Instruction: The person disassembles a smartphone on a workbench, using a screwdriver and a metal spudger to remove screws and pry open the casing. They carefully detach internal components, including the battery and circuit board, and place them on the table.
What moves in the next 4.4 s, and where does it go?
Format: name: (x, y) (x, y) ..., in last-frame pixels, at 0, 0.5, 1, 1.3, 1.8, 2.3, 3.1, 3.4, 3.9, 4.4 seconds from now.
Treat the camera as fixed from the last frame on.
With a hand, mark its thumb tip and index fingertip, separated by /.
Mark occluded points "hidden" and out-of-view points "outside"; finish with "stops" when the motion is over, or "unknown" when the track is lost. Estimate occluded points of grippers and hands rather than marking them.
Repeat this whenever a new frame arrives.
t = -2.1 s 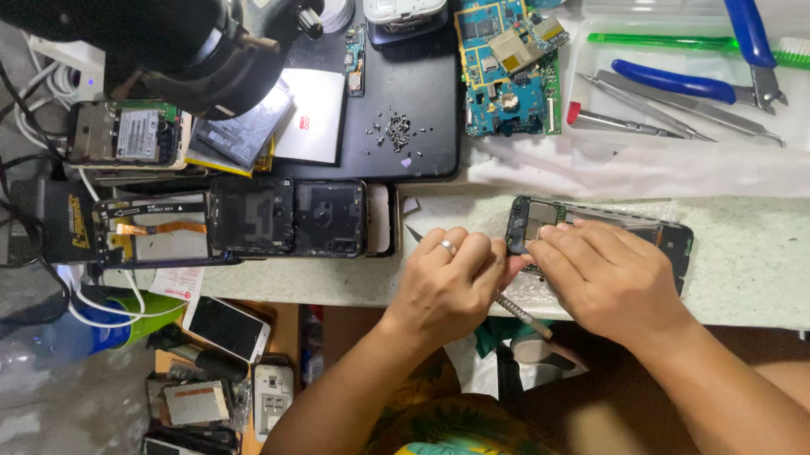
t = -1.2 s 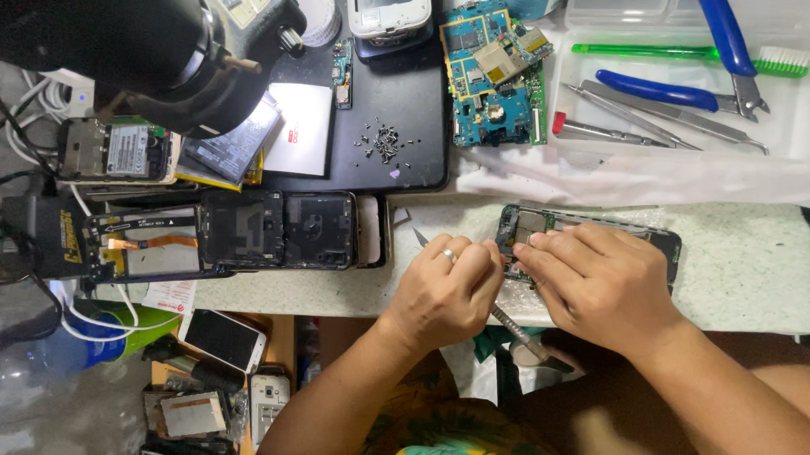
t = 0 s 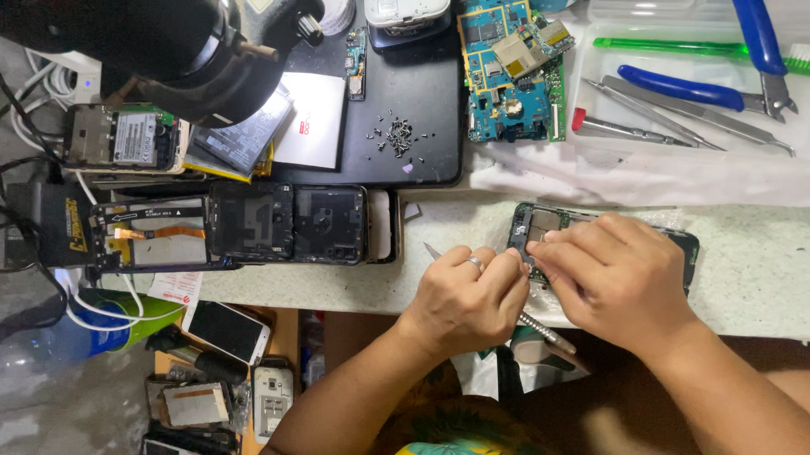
metal craft knife: (506, 307) (503, 308) (486, 326) (472, 325) (569, 183) (729, 105) (704, 98) stops
red-capped precision screwdriver: (626, 130) (626, 130) (626, 130) (626, 130) (626, 130) (649, 133) (678, 136) (796, 41) (478, 215) (507, 212)
left hand: (512, 281)/(506, 278) (517, 270)/(518, 263) (509, 270)/(505, 258) (500, 271)/(495, 259) (552, 201)/(557, 155) (713, 113)/(701, 105) (682, 92)/(665, 98) (727, 60)/(723, 41) (476, 221)/(445, 188) (508, 215)/(499, 199)
right hand: (541, 256)/(538, 249) (544, 274)/(553, 253) (538, 277)/(543, 260) (542, 272)/(549, 260) (534, 273)/(545, 260) (538, 272)/(554, 265) (539, 277)/(554, 269) (540, 275)/(553, 264) (538, 271)/(548, 258) (542, 269)/(549, 254)

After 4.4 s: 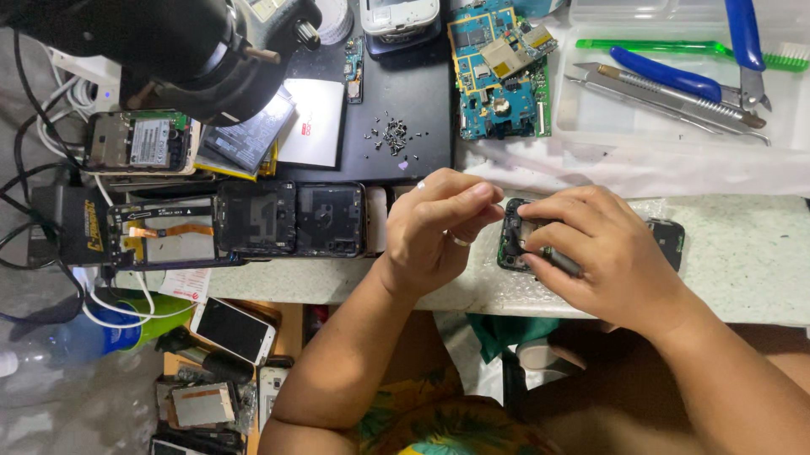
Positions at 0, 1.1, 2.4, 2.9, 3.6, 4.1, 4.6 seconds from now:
opened black smartphone: (590, 240) (593, 241) (594, 240) (600, 244) (599, 256) (594, 254) (590, 260)
red-capped precision screwdriver: (494, 202) (536, 213) (530, 210) (532, 224) (535, 229) (505, 195) (353, 194)
black plastic motherboard cover: (511, 230) (511, 230) (511, 230) hidden hidden (570, 237) (599, 169)
left hand: (495, 205)/(482, 187) (525, 217)/(546, 180) (529, 219)/(540, 175) (525, 221)/(548, 187) (542, 232)/(553, 192) (511, 204)/(497, 176) (370, 202)/(321, 178)
right hand: (532, 261)/(538, 246) (529, 260)/(537, 243) (531, 264)/(540, 246) (531, 268)/(543, 246) (534, 274)/(541, 249) (542, 258)/(550, 244) (597, 204)/(603, 190)

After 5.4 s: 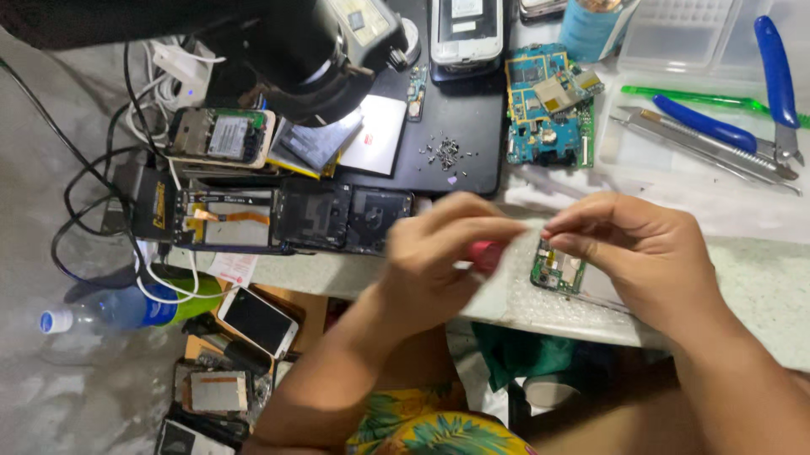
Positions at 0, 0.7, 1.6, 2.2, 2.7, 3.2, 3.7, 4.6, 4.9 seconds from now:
red-capped precision screwdriver: (487, 253) (451, 329) (482, 238) (583, 204) (682, 163) (661, 165) stops
black plastic motherboard cover: (537, 230) (362, 225) stops
left hand: (493, 243)/(518, 223) (497, 310)/(484, 268) (486, 246)/(480, 238) (568, 212)/(571, 203) (699, 111)/(702, 107) (692, 99)/(699, 102) (680, 116)/(689, 97) (688, 115)/(700, 112) (685, 108)/(716, 99)
right hand: (564, 243)/(558, 229) (573, 292)/(577, 246) (665, 224)/(661, 213) (538, 287)/(542, 276) (495, 309)/(530, 303) (498, 304)/(532, 305) (493, 303)/(525, 301) (497, 301)/(498, 285) (496, 300)/(521, 297)

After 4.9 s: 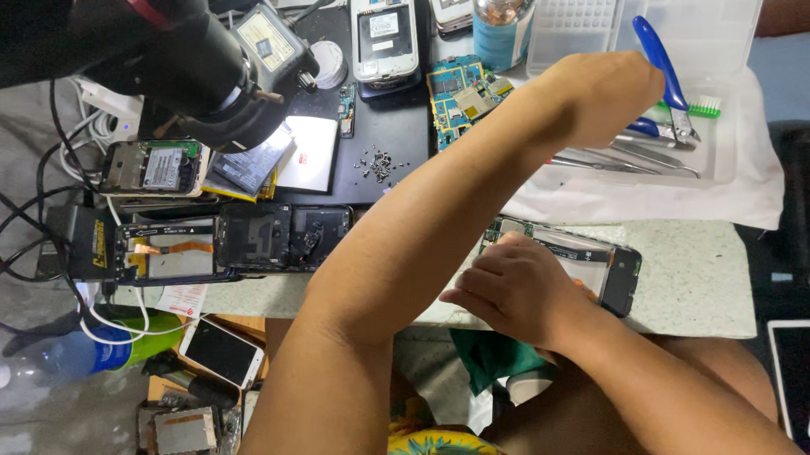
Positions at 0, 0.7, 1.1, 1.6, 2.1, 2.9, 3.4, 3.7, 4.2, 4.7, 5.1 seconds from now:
opened black smartphone: (559, 265) (547, 265) (547, 265) (547, 267) (550, 261) (529, 287) (519, 301) (517, 301) stops
metal craft knife: (628, 134) (457, 180) (461, 213) (397, 281) (438, 316) (464, 300) (462, 308) (460, 310) (454, 312) (453, 313) (444, 313)
clear bubble wrap sheet: (544, 274) (544, 274) (544, 274) (544, 274) (544, 274) (500, 285) (486, 277) stops
left hand: (613, 107)/(639, 98) (473, 184)/(440, 161) (484, 207)/(485, 203) (431, 269)/(409, 265) (463, 309)/(454, 304) (480, 318)/(474, 321) (478, 319)/(472, 322) (477, 317)/(469, 321) (472, 319)/(465, 323) (478, 308)/(468, 312) (468, 323)/(465, 319)
right hand: (448, 301)/(473, 296) (521, 217)/(527, 195) (516, 226)/(521, 213) (529, 243)/(529, 219) (509, 265)/(504, 233) (495, 274)/(508, 244) (486, 275)/(512, 245) stops

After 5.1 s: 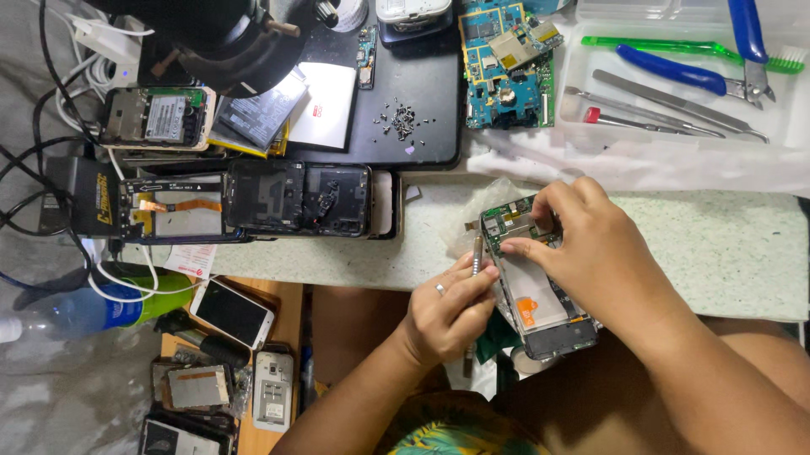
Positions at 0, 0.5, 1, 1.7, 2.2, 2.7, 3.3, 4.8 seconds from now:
opened black smartphone: (539, 277) (548, 270) (552, 268) (581, 223) (586, 226) stops
metal craft knife: (475, 293) (431, 287) (458, 293) (480, 279) (466, 288) (467, 293) (452, 279) (478, 280)
clear bubble wrap sheet: (515, 255) (515, 255) (515, 255) (561, 243) (564, 250) stops
left hand: (491, 300)/(488, 296) (436, 274)/(443, 263) (472, 291)/(478, 269) (491, 284)/(490, 276) (479, 273)/(485, 257) (478, 282)/(486, 266) (469, 275)/(474, 256) (478, 289)/(489, 265)
right hand: (507, 247)/(545, 214) (514, 232)/(515, 202) (499, 222)/(508, 208) (598, 282)/(597, 267) (554, 259)/(558, 241) (544, 260)/(546, 240) stops

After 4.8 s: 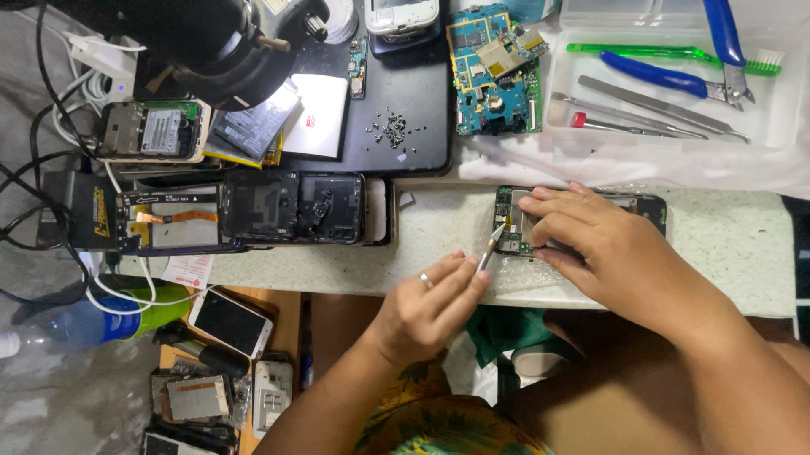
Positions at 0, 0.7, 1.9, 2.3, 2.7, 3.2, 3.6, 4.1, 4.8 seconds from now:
metal craft knife: (473, 281) (472, 281) (464, 292) (462, 298) (462, 296) (459, 297) (465, 294) stops
left hand: (473, 290)/(484, 266) (472, 299)/(490, 286) (468, 292)/(471, 283) (466, 296)/(470, 285) (469, 296)/(471, 283) (467, 296)/(469, 281) (470, 296)/(472, 285) stops
right hand: (538, 256)/(539, 237) (537, 255)/(538, 236) (521, 231)/(506, 216) (513, 238)/(515, 218) (513, 228)/(514, 210) (512, 232)/(510, 213) (509, 231)/(504, 206) (509, 229)/(512, 216) (516, 238)/(511, 220)

